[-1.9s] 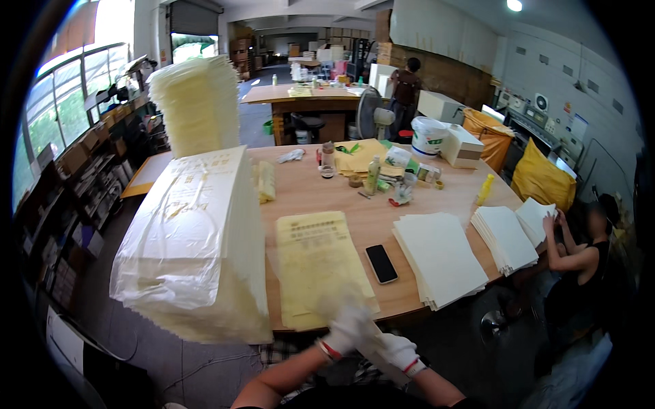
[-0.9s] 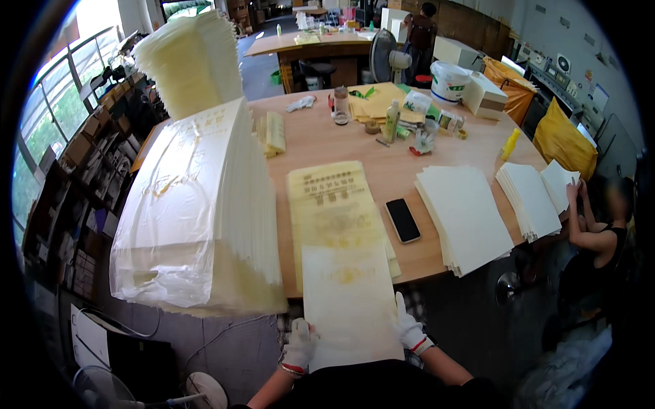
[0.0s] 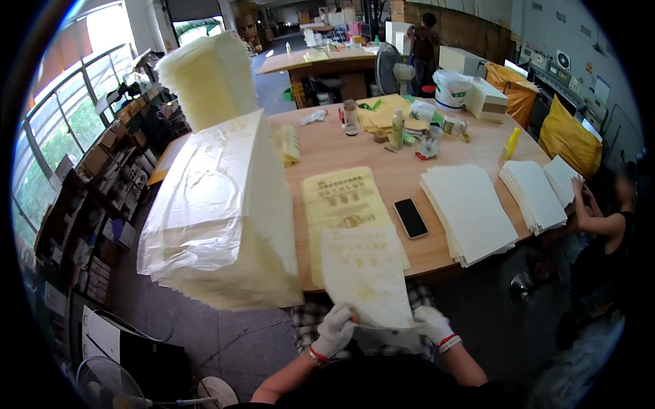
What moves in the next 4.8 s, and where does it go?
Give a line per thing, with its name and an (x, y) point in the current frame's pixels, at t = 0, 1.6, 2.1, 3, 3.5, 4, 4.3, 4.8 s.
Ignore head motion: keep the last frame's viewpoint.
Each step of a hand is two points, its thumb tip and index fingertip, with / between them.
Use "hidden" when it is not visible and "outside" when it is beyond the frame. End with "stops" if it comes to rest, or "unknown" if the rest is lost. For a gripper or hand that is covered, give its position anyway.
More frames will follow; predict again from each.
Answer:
translucent yellow printed plastic bag: (365, 281) (205, 179) stops
white paper sheet: (365, 278) (206, 174) stops
translucent yellow printed plastic bag: (346, 210) (348, 227) (347, 222) (348, 227) (344, 229) (344, 229) (344, 229) (343, 223)
white paper sheet: (471, 212) (471, 212) (471, 212) (471, 212) (472, 208) (438, 272) (424, 257) (395, 287)
left hand: (350, 322)/(351, 320) (363, 266)/(359, 267) (327, 223)/(332, 232) (348, 256)/(341, 240) (425, 283)/(428, 279) (416, 317)/(412, 290) (396, 296)/(392, 267) (382, 257)/(381, 241)
right hand: (432, 309)/(420, 308) (390, 318)/(385, 318) (367, 262)/(374, 257) (451, 264)/(460, 240) (463, 252)/(466, 245) (454, 289)/(443, 282) (423, 287)/(425, 280) (417, 309)/(416, 300)

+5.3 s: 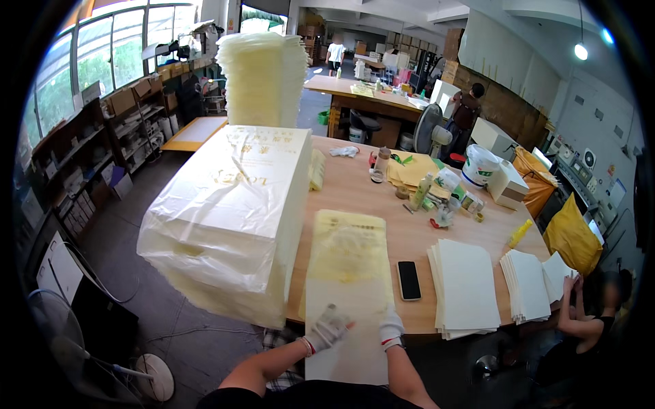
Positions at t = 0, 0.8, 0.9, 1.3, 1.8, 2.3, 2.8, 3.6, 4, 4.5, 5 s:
translucent yellow printed plastic bag: (350, 268) (338, 339) (339, 344) (347, 320) (347, 280) (236, 177) (227, 179) stops
white paper sheet: (348, 327) (338, 344) (340, 343) (351, 313) (350, 275) (239, 172) (230, 174) stops
translucent yellow printed plastic bag: hidden (364, 254) (364, 254) (364, 254) (364, 254) (364, 254) (364, 254) (352, 259) (351, 258) (360, 264) (356, 265)
left hand: (337, 327)/(346, 317) (294, 370)/(290, 370) (293, 388)/(290, 388) (291, 369)/(295, 369) (322, 346)/(324, 344) (149, 236)/(151, 231) (342, 329)/(339, 323) (355, 313)/(350, 311) (354, 286)/(351, 291) (356, 277)/(355, 272) (352, 281)/(352, 272)
right hand: (383, 314)/(390, 307) (373, 383)/(387, 361) (371, 397)/(378, 377) (384, 385)/(385, 373) (363, 337)/(353, 323) (269, 268)/(260, 267) (400, 373)/(396, 372) (399, 308)/(389, 300) (361, 299)/(360, 297) (345, 296)/(345, 288) (342, 302)/(344, 298)

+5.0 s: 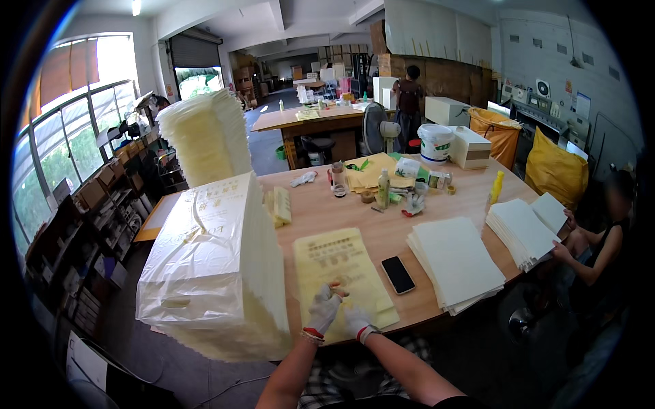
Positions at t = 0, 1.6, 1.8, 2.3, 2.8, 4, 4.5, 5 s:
translucent yellow printed plastic bag: (338, 278) (338, 283) (338, 283) (334, 281) (329, 299) (348, 329) (355, 348) (353, 333)
white paper sheet: (457, 260) (427, 322) (422, 319) (393, 327) (348, 345) (355, 356) (357, 357) (352, 327)
left hand: (340, 293)/(338, 286) (398, 354)/(400, 337) (410, 361)/(409, 345) (359, 295)/(352, 286) (365, 350)/(369, 335) (318, 354)/(313, 354) (323, 372)/(316, 370) (322, 397)/(317, 397)
right hand: (344, 316)/(346, 311) (453, 341)/(448, 339) (415, 346)/(412, 341) (421, 358)/(418, 346) (380, 325)/(388, 313) (392, 350)/(397, 337) (400, 367)/(402, 363) (406, 381)/(412, 383)

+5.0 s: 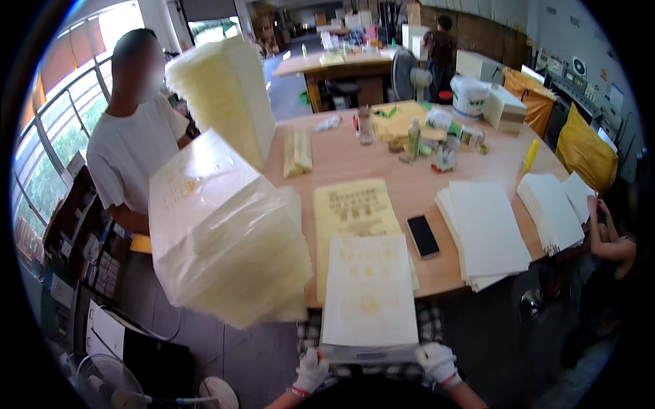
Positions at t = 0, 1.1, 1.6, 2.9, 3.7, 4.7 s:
translucent yellow printed plastic bag: (369, 297) (257, 243) (255, 249) stops
white paper sheet: (369, 289) (258, 236) (256, 241) stops
translucent yellow printed plastic bag: (355, 213) (355, 213) (355, 213) (349, 233) (360, 242) (360, 242)
white paper sheet: (485, 228) (485, 228) (485, 228) (485, 228) (493, 229) (437, 288)
left hand: (330, 364)/(326, 364) (222, 286)/(223, 284) (295, 329)/(296, 329) (356, 234)/(357, 232) (355, 311)/(352, 300) (422, 334)/(424, 312)
right hand: (417, 355)/(422, 358) (287, 295)/(285, 299) (344, 334)/(342, 336) (375, 266)/(380, 256) (463, 275)/(472, 251) (428, 312)/(428, 306)

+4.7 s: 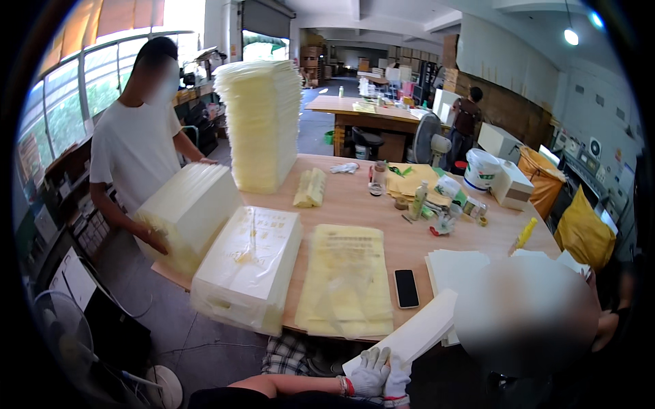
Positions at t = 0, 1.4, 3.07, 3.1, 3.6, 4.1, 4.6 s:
translucent yellow printed plastic bag: (346, 281) (348, 300) (249, 258) stops
white paper sheet: (409, 335) (340, 353) (252, 251) stops
left hand: (385, 375)/(392, 355) (307, 338)/(304, 338) (232, 338)/(234, 335) (246, 344)/(248, 342) (363, 273)/(365, 268) (346, 287)/(345, 287) (339, 322)/(338, 323)
right hand: (395, 357)/(396, 352) (382, 360)/(390, 337) (314, 347)/(312, 346) (327, 351)/(325, 349) (385, 366)/(386, 364) (387, 365)/(388, 363) (345, 335)/(352, 331)

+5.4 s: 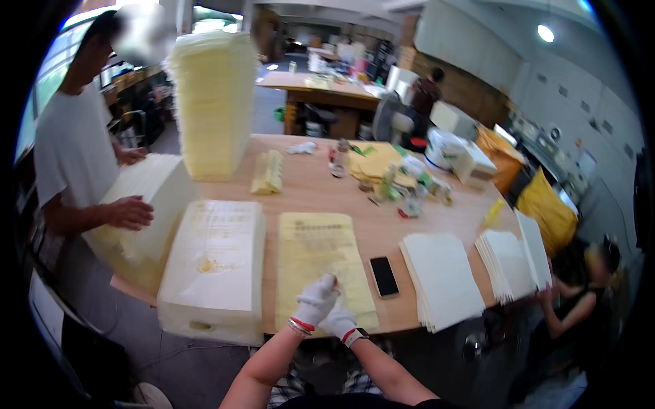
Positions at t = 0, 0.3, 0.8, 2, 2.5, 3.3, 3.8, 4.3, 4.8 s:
translucent yellow printed plastic bag: (322, 271) (327, 276) (323, 276) (323, 276) (320, 273) (327, 312) (329, 355) (337, 330) (218, 257)
white paper sheet: (443, 278) (443, 278) (444, 276) (386, 325) (376, 348) (334, 352) (332, 355) (339, 329) (220, 252)
left hand: (338, 290)/(334, 281) (313, 324)/(309, 306) (387, 360)/(385, 355) (362, 357)/(365, 337) (372, 313)/(377, 303) (297, 352)/(293, 344) outside/(303, 404) (322, 382)/(324, 380) (168, 301)/(170, 295)
right hand: (320, 316)/(326, 305) (418, 331)/(433, 311) (431, 316)/(435, 310) (384, 348)/(388, 343) (382, 355)/(382, 347) (376, 346)/(383, 322) (369, 406)/(362, 394) (372, 370)/(368, 363) (248, 320)/(246, 324)

